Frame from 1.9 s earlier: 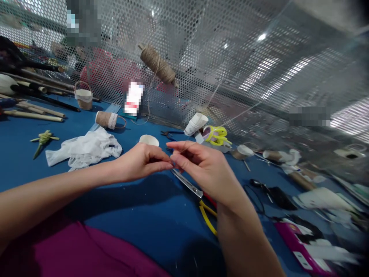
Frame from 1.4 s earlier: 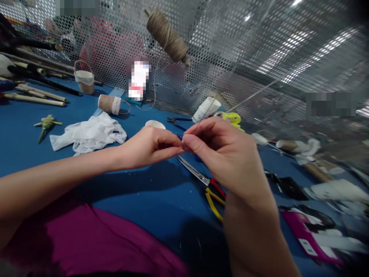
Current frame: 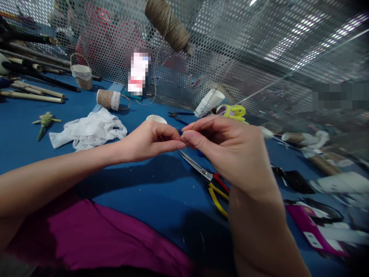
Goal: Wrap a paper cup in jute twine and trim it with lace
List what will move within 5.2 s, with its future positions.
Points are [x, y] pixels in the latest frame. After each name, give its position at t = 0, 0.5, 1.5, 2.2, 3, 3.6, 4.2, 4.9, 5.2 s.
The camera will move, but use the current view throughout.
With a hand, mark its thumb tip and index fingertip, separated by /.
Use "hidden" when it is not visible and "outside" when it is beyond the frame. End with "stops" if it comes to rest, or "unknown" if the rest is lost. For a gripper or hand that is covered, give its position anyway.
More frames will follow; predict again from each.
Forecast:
pair of thin silver wires: [184, 142] [185, 143] [208, 125] [185, 138] [173, 136] [175, 135] [173, 134] [177, 127] [174, 133]
left hand: [185, 146]/[176, 152] [186, 147]/[179, 153] [171, 118]/[171, 127] [183, 145]/[181, 148] [172, 141]/[168, 146] [174, 142]/[170, 146] [173, 141]/[168, 142] [179, 126]/[179, 124] [174, 137]/[174, 132]
right hand: [183, 132]/[182, 134] [184, 132]/[183, 135] [213, 113]/[215, 116] [186, 130]/[184, 131] [175, 129]/[173, 128] [176, 127]/[173, 127] [174, 128]/[172, 128] stops

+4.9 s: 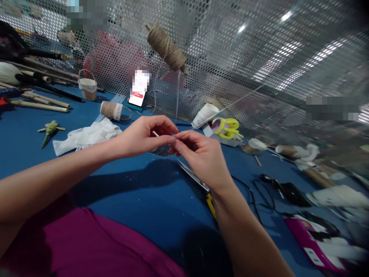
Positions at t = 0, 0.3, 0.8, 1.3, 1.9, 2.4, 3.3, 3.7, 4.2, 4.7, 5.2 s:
pair of thin silver wires: [175, 139] [172, 145] [168, 148] [170, 147] [175, 148] [181, 145] [180, 148] [180, 139] [180, 140] [180, 139] [183, 135]
left hand: [176, 139]/[177, 136] [172, 148]/[172, 144] [165, 153]/[165, 154] [171, 150]/[164, 153] [176, 154]/[170, 157] [181, 149]/[175, 152] [179, 155]/[175, 153] [175, 146]/[178, 145] [179, 139]/[176, 150] [177, 147]/[176, 149] [175, 140]/[170, 154]
right hand: [170, 140]/[169, 141] [171, 141]/[170, 141] [171, 142]/[169, 142] [169, 144]/[168, 143] [174, 145]/[175, 143] [183, 141]/[185, 139] [182, 144]/[184, 141] [181, 134]/[182, 133] [186, 135]/[185, 134] [183, 134]/[183, 134] [189, 131]/[189, 130]

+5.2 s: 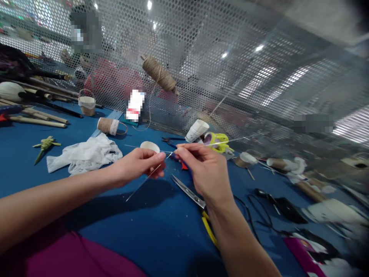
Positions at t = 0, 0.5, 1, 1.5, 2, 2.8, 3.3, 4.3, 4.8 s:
pair of thin silver wires: [174, 152] [173, 155] [164, 157] [161, 158] [155, 161] [158, 164] stops
left hand: [166, 156]/[162, 170] [166, 158]/[167, 159] [152, 165]/[146, 173] [155, 160]/[154, 162] [151, 162]/[150, 165] [145, 170]/[152, 169] [151, 166]/[148, 171] [152, 167]/[151, 172] [147, 175]/[152, 170]
right hand: [179, 149]/[179, 147] [177, 151]/[178, 150] [166, 152]/[166, 153] [163, 153]/[165, 154] [159, 160]/[160, 159] [162, 160]/[164, 161] [159, 164]/[161, 163] [162, 162]/[164, 160] [162, 161]/[164, 162]

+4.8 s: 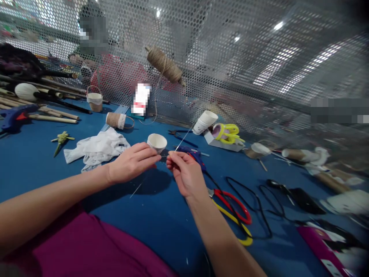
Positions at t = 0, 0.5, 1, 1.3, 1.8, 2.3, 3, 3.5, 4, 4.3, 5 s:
pair of thin silver wires: [166, 157] [167, 154] [167, 156] [166, 155] [170, 154] [165, 158] [166, 155] [170, 156] [167, 155] [173, 153] [168, 154]
left hand: [156, 164]/[161, 159] [156, 155]/[157, 165] [152, 160]/[161, 159] [157, 156]/[156, 159] [152, 156]/[159, 157] [157, 165]/[158, 163] [156, 156]/[157, 164] [154, 165]/[161, 164] [157, 157]/[155, 162] [145, 148]/[145, 142] [159, 157]/[156, 164]
right hand: [170, 151]/[172, 152] [173, 150]/[175, 150] [171, 152]/[172, 152] [170, 152]/[173, 151] [177, 148]/[177, 151] [171, 152]/[171, 153] [173, 150]/[174, 151] [176, 150]/[177, 152] [175, 150]/[175, 150] [180, 148]/[180, 150] [175, 149]/[176, 149]

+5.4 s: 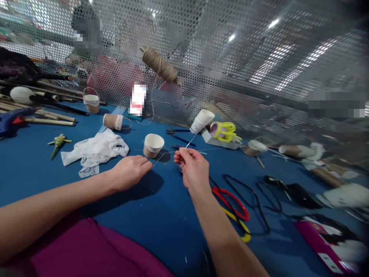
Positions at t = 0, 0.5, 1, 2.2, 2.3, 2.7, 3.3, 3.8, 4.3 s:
pair of thin silver wires: [171, 152] [165, 155] [170, 153] [169, 154] [168, 156] [166, 156] [168, 155] [165, 155] [162, 156]
left hand: [150, 165]/[149, 173] [152, 161]/[153, 162] [154, 162]/[149, 169] [149, 168]/[155, 169] [150, 166]/[157, 165] [152, 160]/[153, 162] [147, 159]/[155, 159] [153, 159]/[150, 162] [151, 159]/[150, 161]
right hand: [179, 147]/[180, 150] [171, 150]/[173, 151] [178, 147]/[179, 150] [177, 149]/[179, 151] [175, 150]/[176, 152] [173, 149]/[174, 151] [174, 150]/[176, 152] [173, 148]/[174, 150] [168, 148]/[168, 152]

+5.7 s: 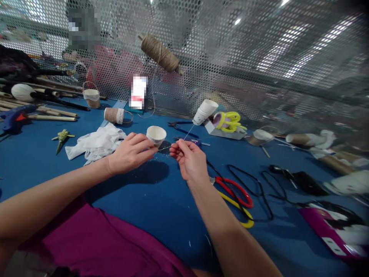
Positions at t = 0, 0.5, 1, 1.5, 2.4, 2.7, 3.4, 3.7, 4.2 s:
left hand: [152, 155]/[157, 152] [154, 148]/[154, 154] [152, 157]/[155, 157] [155, 158]/[150, 160] [155, 152]/[153, 155] [150, 152]/[156, 153] [155, 152]/[155, 157] [151, 154]/[157, 153] [153, 159]/[154, 159]

